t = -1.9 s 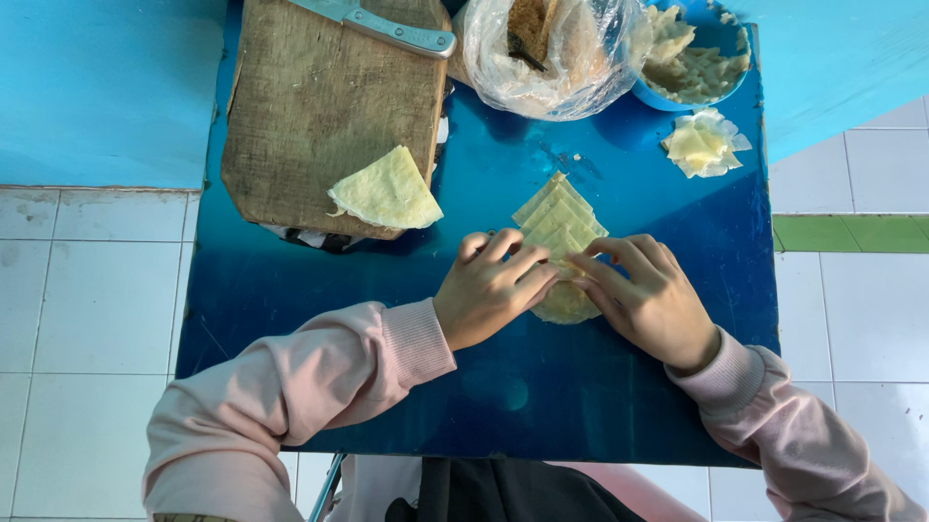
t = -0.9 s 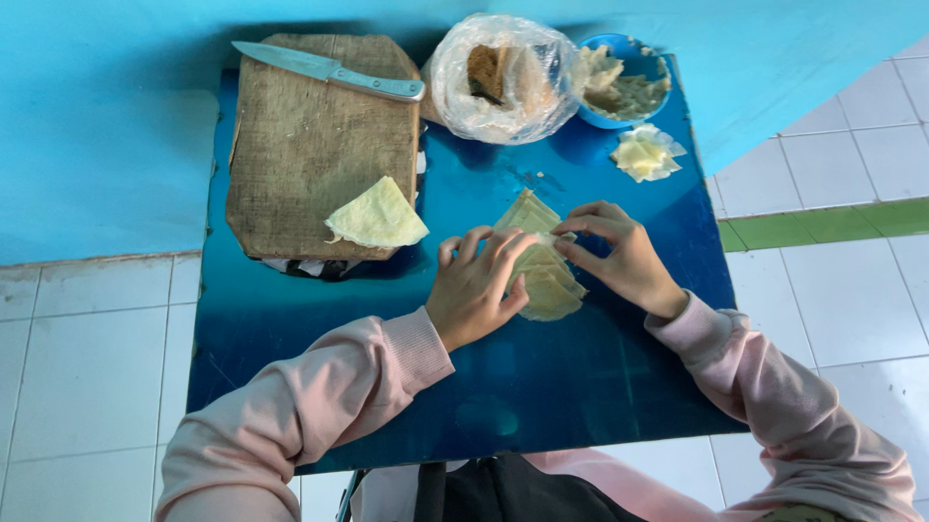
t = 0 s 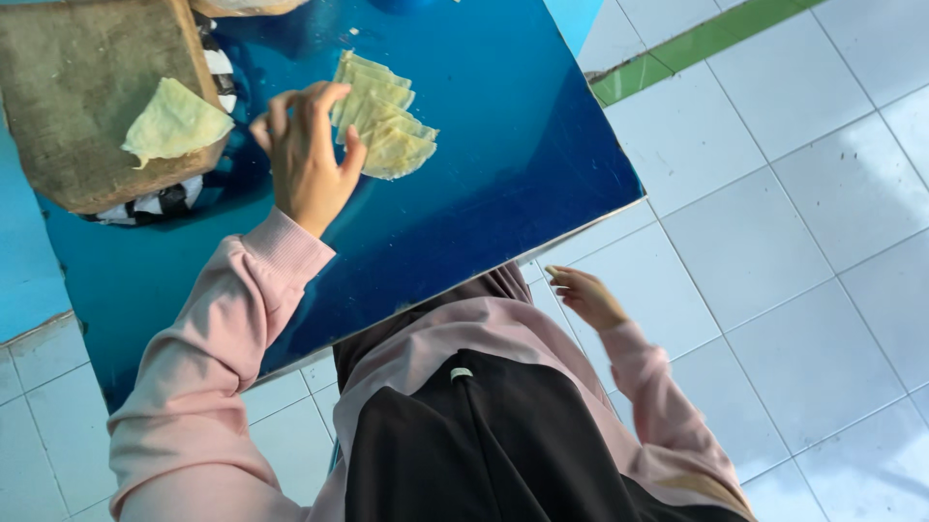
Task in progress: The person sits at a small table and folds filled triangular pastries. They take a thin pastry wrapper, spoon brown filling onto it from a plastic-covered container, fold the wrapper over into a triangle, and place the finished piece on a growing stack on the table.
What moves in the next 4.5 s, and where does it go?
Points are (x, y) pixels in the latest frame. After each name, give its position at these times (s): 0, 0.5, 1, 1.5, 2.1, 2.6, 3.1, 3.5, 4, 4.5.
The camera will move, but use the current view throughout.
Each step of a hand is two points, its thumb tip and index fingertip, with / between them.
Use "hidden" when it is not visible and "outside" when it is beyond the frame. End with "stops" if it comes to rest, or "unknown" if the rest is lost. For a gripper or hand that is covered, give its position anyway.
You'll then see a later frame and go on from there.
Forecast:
small black spoon: hidden hidden hidden hidden hidden hidden hidden hidden outside (422, 62)
left hand: (349, 129)/(342, 94) (343, 130)/(341, 92) (358, 145)/(359, 110) (380, 202)/(382, 178) (404, 186)/(411, 173) (412, 183)/(417, 169) (413, 190)/(429, 176) (407, 189)/(419, 184) (409, 185)/(414, 179) (403, 178)/(392, 170)
right hand: (547, 261)/(533, 253) (496, 231)/(491, 224) (480, 213)/(476, 201) (545, 252)/(525, 253) outside outside outside outside outside (470, 49)/(460, 41)

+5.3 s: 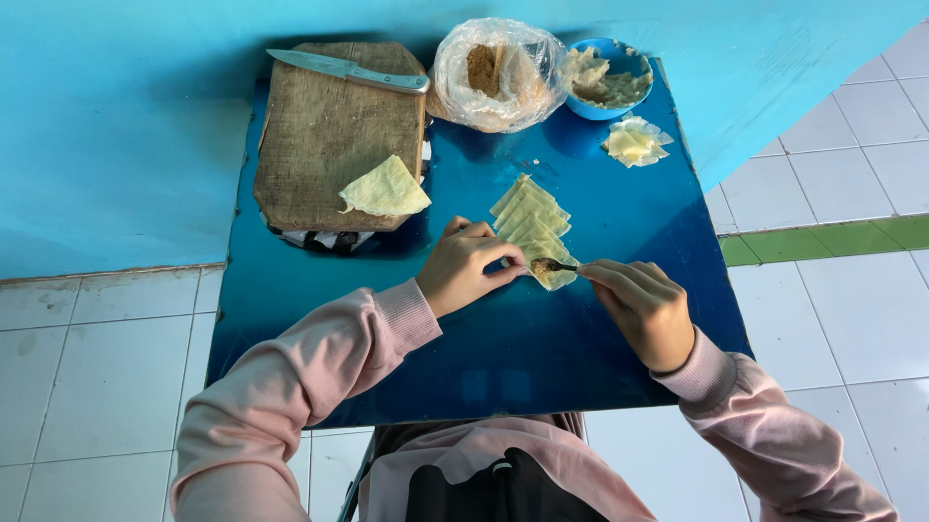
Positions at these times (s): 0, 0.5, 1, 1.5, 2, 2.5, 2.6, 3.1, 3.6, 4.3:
small black spoon: (557, 265) (558, 264) (568, 139) (490, 87) stops
left hand: (522, 273)/(516, 266) (527, 276)/(522, 266) (528, 280)/(535, 258) (528, 287)/(533, 262) (522, 292)/(530, 277) (519, 296)/(531, 282) (519, 299)/(530, 286) (523, 304)/(529, 287) stops
right hand: (591, 285)/(585, 271) (593, 289)/(585, 275) (613, 150)/(614, 139) (529, 91)/(524, 73) (576, 292)/(573, 279) (575, 291)/(572, 278) (572, 291)/(569, 276) (555, 284)/(553, 267) (566, 300)/(551, 282) (570, 306)/(554, 286)

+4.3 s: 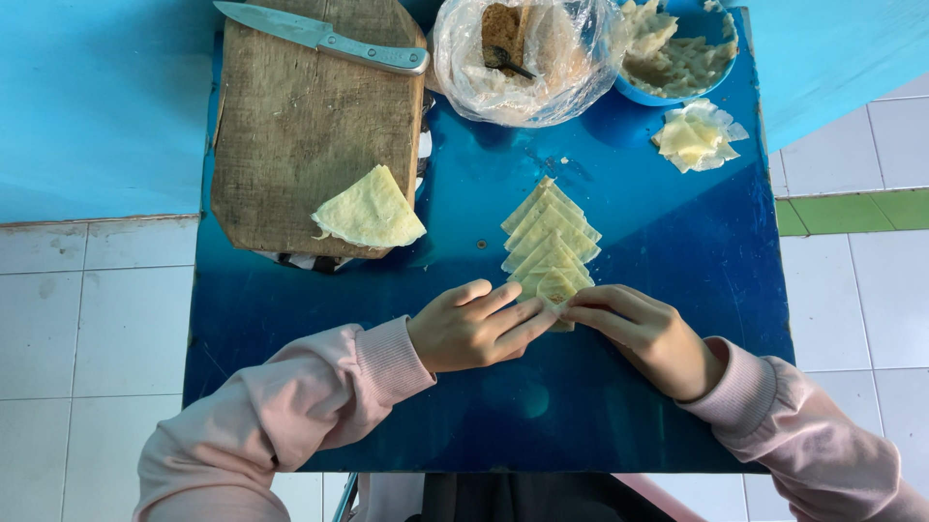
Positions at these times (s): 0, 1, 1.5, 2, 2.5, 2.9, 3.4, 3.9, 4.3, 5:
left hand: (534, 332)/(547, 309) (546, 340)/(546, 306) (545, 316)/(540, 309) (543, 314)/(538, 304) (540, 318)/(538, 307) (535, 312)/(545, 302) (546, 309)/(543, 298) (550, 304)/(546, 295) (554, 294)/(533, 299) (532, 299)/(538, 289)
right hand: (589, 332)/(573, 309) (580, 329)/(576, 309) (575, 312)/(576, 298) (580, 315)/(572, 299) (578, 319)/(567, 302) (581, 319)/(574, 301) (576, 321)/(574, 301) (587, 308)/(576, 291) (580, 294)/(570, 287) (575, 296)/(577, 286)

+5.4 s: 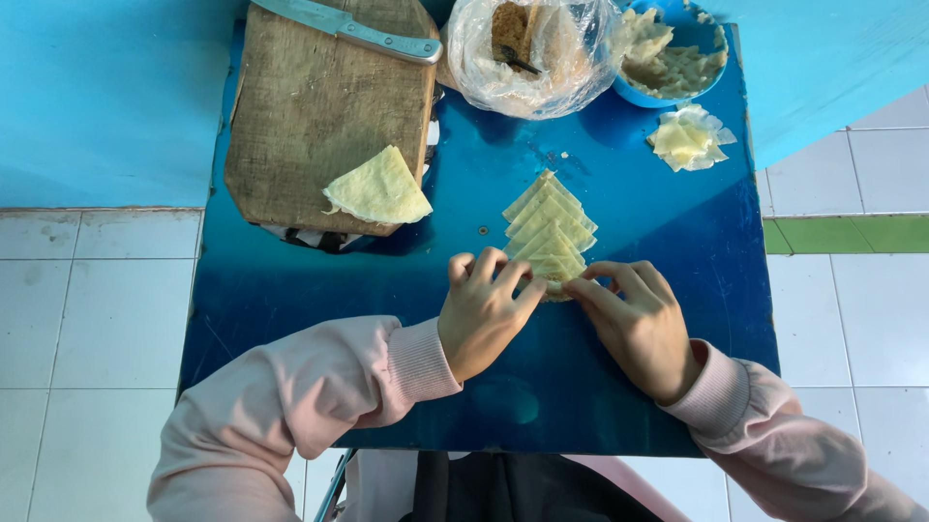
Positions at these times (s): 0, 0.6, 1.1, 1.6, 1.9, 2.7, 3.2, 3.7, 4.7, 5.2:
thin pastry wrapper: (556, 283) (557, 278) (557, 277) (557, 275) (556, 273) (556, 266) (555, 265) (555, 259) (548, 228) (710, 364)
left hand: (528, 296)/(535, 283) (534, 286)/(539, 280) (543, 284)/(537, 281) (545, 281)/(537, 277) (543, 279)/(533, 274) (550, 281)/(542, 262) (550, 274)/(544, 259) (550, 267)/(540, 256) (531, 270)/(541, 222) (521, 248)/(527, 211)
right hand: (579, 300)/(573, 284) (582, 289)/(572, 275) (578, 291)/(572, 277) (578, 275)/(572, 267) (574, 286)/(561, 270) (566, 282)/(561, 264) (571, 283)/(561, 262) (570, 273)/(559, 252) (557, 241)/(560, 221) (735, 393)/(729, 373)

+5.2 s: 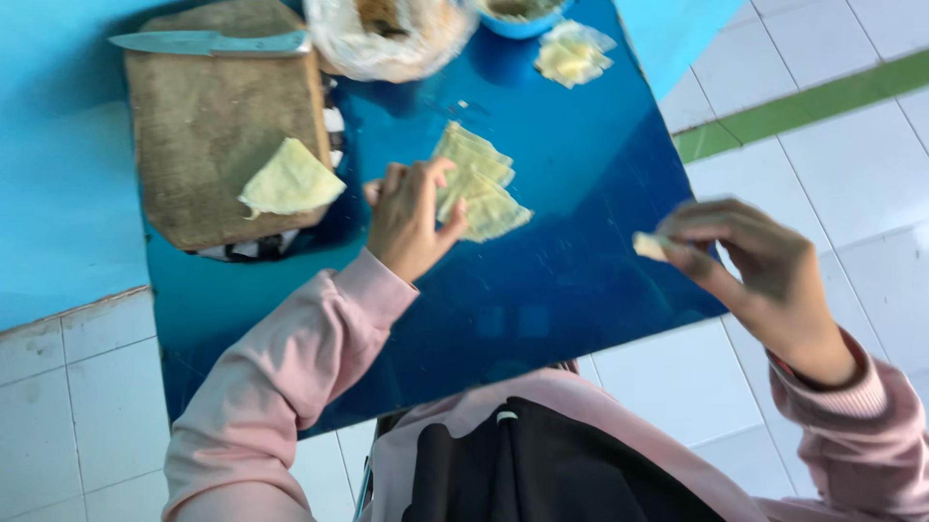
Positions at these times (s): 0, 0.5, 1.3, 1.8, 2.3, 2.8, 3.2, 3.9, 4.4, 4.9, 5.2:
small black spoon: (386, 29) (386, 29) (386, 29) (386, 29) (386, 29) hidden hidden hidden outside (500, 134) (511, 194)
thin pastry wrapper: (650, 246) (593, 348) hidden hidden hidden hidden hidden hidden hidden hidden hidden
left hand: (460, 203)/(451, 165) (425, 190)/(429, 161) (424, 192)/(430, 169) (440, 237)/(447, 224) (469, 220)/(475, 209) (472, 225)/(487, 210) (475, 228)/(486, 219) (478, 232)/(482, 221) (475, 230)/(477, 218) (472, 225)/(464, 221) (474, 217)/(463, 210)
right hand: (678, 264)/(670, 248) (589, 342)/(576, 334) (542, 262)/(529, 256) (618, 396)/(608, 389) (549, 133)/(523, 123) (420, 35)/(419, 21) outside (379, 9)/outside outside (556, 118)/(531, 119) (553, 179)/(535, 174)

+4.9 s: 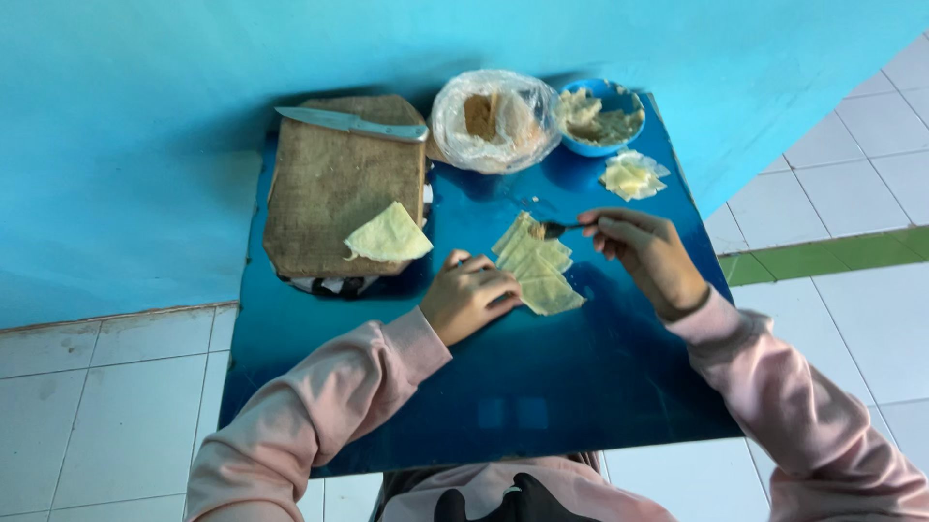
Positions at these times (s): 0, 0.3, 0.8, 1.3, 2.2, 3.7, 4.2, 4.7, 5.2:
small black spoon: (562, 228) (562, 280) (562, 286) (584, 285) (562, 250) (500, 107) (567, 248) (556, 278) (555, 282)
right hand: (609, 223)/(586, 220) (598, 275)/(582, 267) (595, 289)/(578, 276) (623, 281)/(607, 270) (602, 242)/(587, 235) (527, 103)/(523, 96) (604, 244)/(594, 238) (594, 289)/(580, 274) (604, 292)/(585, 279)

